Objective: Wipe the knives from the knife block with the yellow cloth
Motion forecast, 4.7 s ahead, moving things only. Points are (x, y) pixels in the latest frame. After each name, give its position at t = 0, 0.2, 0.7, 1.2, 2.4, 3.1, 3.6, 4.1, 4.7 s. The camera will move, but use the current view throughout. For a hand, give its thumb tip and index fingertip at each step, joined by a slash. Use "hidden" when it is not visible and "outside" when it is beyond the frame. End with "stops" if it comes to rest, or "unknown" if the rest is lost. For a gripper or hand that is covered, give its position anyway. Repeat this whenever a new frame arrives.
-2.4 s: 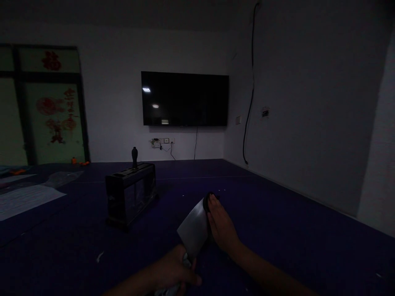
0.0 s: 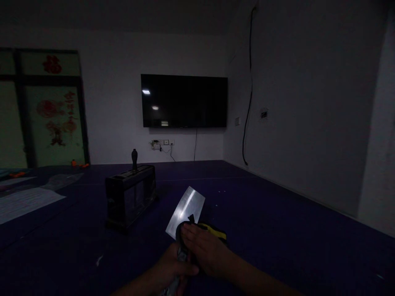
steel cleaver with marbled handle: (185, 220) (185, 220) (185, 221) (189, 222) (191, 223) (193, 224) (189, 223) (196, 225) (194, 225)
yellow and dark grey cloth: (199, 229) (198, 229) (195, 225) (199, 231) (196, 224) (198, 225) (194, 219) (198, 225) (197, 223)
left hand: (199, 270)/(198, 256) (199, 271)/(196, 262) (198, 272)/(191, 258) (200, 283)/(198, 239) (199, 282)/(194, 259) (201, 285)/(196, 255) (200, 277)/(194, 256) (205, 290)/(201, 255) (204, 283)/(198, 256)
right hand: (194, 256)/(180, 240) (196, 254)/(181, 238) (202, 247)/(185, 230) (193, 259)/(176, 243) (197, 247)/(181, 231) (194, 250)/(179, 234) (201, 237)/(188, 222) (193, 248)/(178, 233) (194, 247)/(181, 230)

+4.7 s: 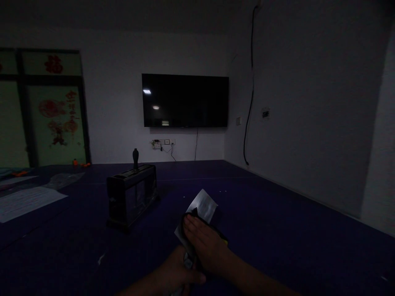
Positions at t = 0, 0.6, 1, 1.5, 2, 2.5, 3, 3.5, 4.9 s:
left hand: (205, 283)/(199, 256) (203, 274)/(195, 261) (203, 283)/(196, 264) (205, 288)/(198, 262) (204, 280)/(197, 255) (204, 282)/(197, 256) (205, 287)/(198, 259) (204, 282)/(196, 264) (203, 276)/(196, 258)
right hand: (195, 247)/(182, 229) (201, 237)/(187, 220) (201, 239)/(188, 221) (202, 239)/(188, 223) (201, 238)/(188, 221) (202, 236)/(189, 219) stops

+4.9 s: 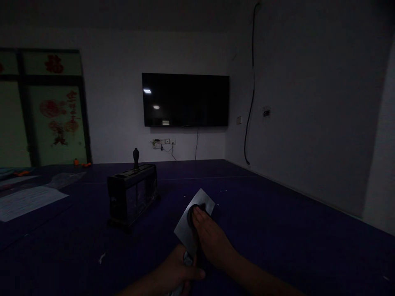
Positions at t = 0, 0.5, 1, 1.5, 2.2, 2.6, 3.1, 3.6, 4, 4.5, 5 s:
yellow and dark grey cloth: (196, 215) (195, 215) (195, 215) (195, 216) (195, 216) (197, 215) (202, 213) (204, 210) (207, 209) (207, 209) (210, 208)
left hand: (203, 275)/(196, 257) (203, 275)/(195, 259) (204, 273)/(197, 260) (204, 274)/(198, 260) (204, 274)/(196, 259) (202, 271)/(196, 256) (205, 283)/(197, 266) (205, 278)/(196, 260) (204, 278)/(196, 263) (206, 285)/(198, 265) (206, 278)/(195, 263)
right hand: (203, 234)/(190, 216) (203, 234)/(190, 216) (203, 233)/(190, 216) (202, 234)/(190, 217) (203, 234)/(190, 217) (204, 231)/(193, 213) (204, 229)/(198, 210) (203, 224)/(202, 206) (205, 222)/(206, 203) (205, 222)/(205, 203) (208, 218)/(210, 200)

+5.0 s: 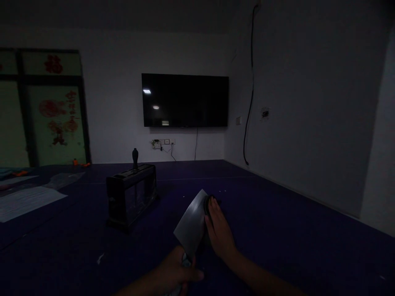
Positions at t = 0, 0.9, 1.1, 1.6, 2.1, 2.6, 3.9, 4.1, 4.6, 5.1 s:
steel cleaver with marbled handle: (192, 224) (191, 224) (189, 222) (194, 218) (189, 218) (189, 220) (186, 222) (185, 221) (181, 221) (185, 222)
yellow and dark grey cloth: (209, 208) (205, 218) (205, 220) (209, 225) (208, 227) (210, 225) (197, 222) (197, 223) (191, 232) (196, 222)
left hand: (203, 277)/(193, 262) (189, 253)/(194, 264) (186, 252)/(195, 259) (189, 248)/(187, 244) (190, 245)/(181, 241) (183, 234)/(185, 242) (178, 228)/(182, 247) (178, 229)/(182, 247) (174, 226)/(180, 249) (177, 228)/(183, 245)
right hand: (206, 218)/(208, 200) (210, 220)/(201, 209) (210, 221)/(201, 211) (212, 219)/(205, 210) (210, 218)/(203, 212) (201, 224)/(201, 215) (206, 233)/(192, 222) (205, 236)/(191, 224) (203, 247)/(186, 237) (205, 235)/(191, 222)

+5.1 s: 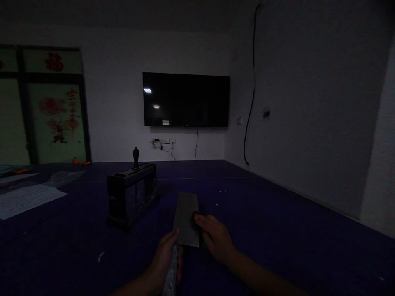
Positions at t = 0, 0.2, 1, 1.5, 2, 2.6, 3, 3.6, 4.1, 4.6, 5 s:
steel cleaver with marbled handle: (186, 221) (186, 218) (186, 217) (185, 215) (187, 217) (188, 218) (184, 215) (190, 221) (189, 220) (191, 222) (193, 226)
yellow and dark grey cloth: (197, 222) (196, 222) (193, 225) (192, 232) (196, 219) (196, 221) (193, 227) (202, 213) (200, 219) (204, 212) (208, 213)
left hand: (179, 227)/(184, 244) (178, 225)/(181, 241) (177, 223)/(179, 236) (176, 221)/(179, 235) (178, 223)/(180, 236) (178, 223)/(181, 238) (175, 220)/(179, 236) (179, 225)/(182, 237) (179, 225)/(182, 237) (181, 227)/(183, 240) (182, 230)/(185, 244)
right hand: (206, 235)/(192, 221) (205, 235)/(192, 219) (205, 239)/(189, 226) (202, 249)/(187, 239) (206, 232)/(193, 218) (205, 234)/(192, 219) (203, 242)/(188, 229) (208, 225)/(198, 209) (208, 230)/(196, 216) (210, 223)/(202, 207) (211, 217)/(207, 202)

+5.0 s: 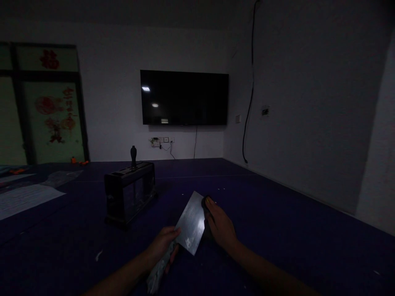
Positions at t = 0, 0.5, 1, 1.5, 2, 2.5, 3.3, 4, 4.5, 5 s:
yellow and dark grey cloth: (207, 210) (206, 212) (206, 210) (206, 214) (198, 220) (203, 215) (200, 217) stops
left hand: (180, 228)/(184, 242) (181, 227)/(185, 242) (181, 227)/(185, 240) (184, 231)/(185, 249) (184, 229)/(186, 246) (187, 231)/(188, 249) (186, 233)/(187, 247) stops
right hand: (210, 215)/(205, 200) (212, 219)/(202, 202) (214, 218)/(205, 202) (211, 216)/(204, 201) (205, 227)/(194, 211) (209, 219)/(201, 203) (207, 224)/(197, 207) stops

